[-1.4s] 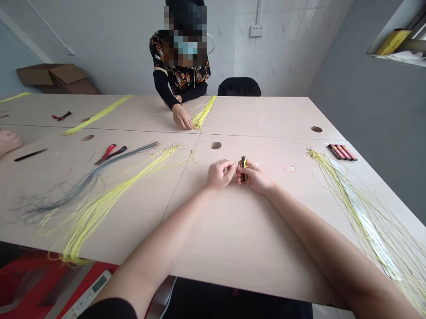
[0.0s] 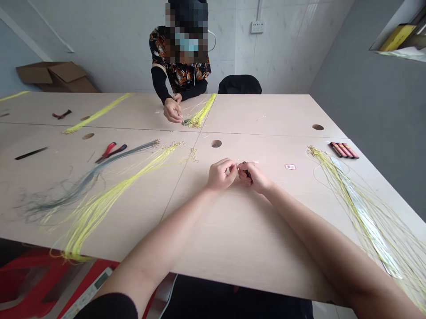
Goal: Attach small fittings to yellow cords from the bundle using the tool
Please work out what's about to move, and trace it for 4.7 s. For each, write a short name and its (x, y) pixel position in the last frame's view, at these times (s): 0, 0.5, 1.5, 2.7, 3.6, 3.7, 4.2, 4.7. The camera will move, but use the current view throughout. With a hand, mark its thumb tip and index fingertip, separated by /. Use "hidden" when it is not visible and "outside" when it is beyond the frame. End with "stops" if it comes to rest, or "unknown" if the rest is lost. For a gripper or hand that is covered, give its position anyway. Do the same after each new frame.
black and yellow lighter: (248, 175) (247, 174) (245, 173) (246, 173) (252, 161) (252, 161) (257, 162) (252, 164)
right hand: (239, 168)/(248, 175) (238, 161)/(246, 175) (238, 164)/(245, 175) (239, 169)/(246, 175) (242, 163)/(246, 167) (242, 163)/(245, 166) (243, 162)/(241, 161) (240, 166)/(238, 163)

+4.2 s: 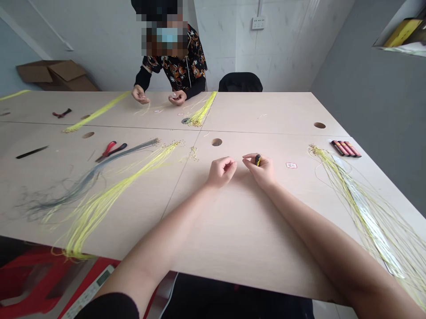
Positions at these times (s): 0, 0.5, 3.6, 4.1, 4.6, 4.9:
black and yellow lighter: (258, 160) (253, 163) hidden (337, 145) (328, 146) (295, 143)
thin yellow cord: (236, 163) (239, 162) hidden (329, 168) hidden hidden

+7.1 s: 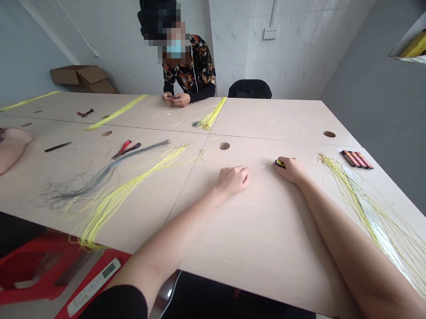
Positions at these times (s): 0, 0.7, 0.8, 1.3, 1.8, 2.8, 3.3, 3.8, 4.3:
black and yellow lighter: (280, 164) (280, 164) (280, 164) (280, 164) (280, 160) (260, 172) stops
left hand: (245, 175)/(245, 176) (221, 161)/(221, 162) (221, 161)/(221, 163) (224, 161)/(226, 163) (243, 168)/(243, 169) (245, 172)/(247, 172) (250, 174)/(248, 174) (250, 180)/(249, 174) (257, 183)/(248, 174)
right hand: (275, 166)/(278, 168) (275, 166)/(278, 168) (275, 166)/(278, 168) (275, 166)/(277, 168) (270, 161)/(278, 167) (253, 176)/(250, 178) (252, 175)/(252, 179) (253, 176)/(252, 178) (253, 173)/(253, 175)

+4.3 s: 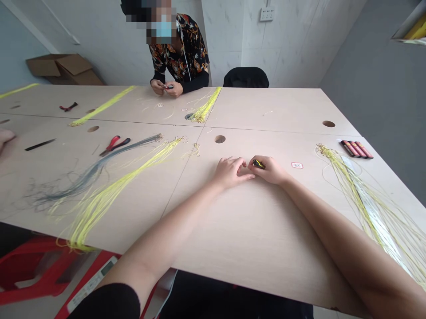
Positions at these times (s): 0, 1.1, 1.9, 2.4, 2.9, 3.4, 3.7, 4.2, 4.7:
left hand: (254, 177)/(245, 169) (250, 173)/(242, 173) (246, 169)/(242, 174) stops

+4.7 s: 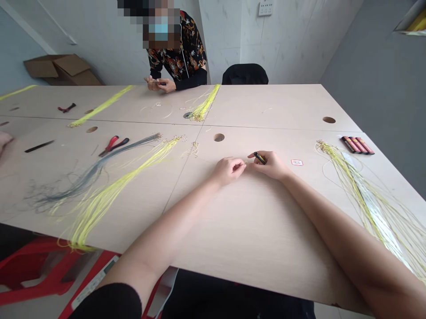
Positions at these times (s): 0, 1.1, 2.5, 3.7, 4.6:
black and yellow lighter: (260, 158) (255, 165) (250, 168) (255, 161) (258, 170)
right hand: (250, 165)/(249, 161) (248, 154)/(255, 167) (244, 163)/(253, 171) (245, 163)/(247, 163) (245, 163)/(243, 163)

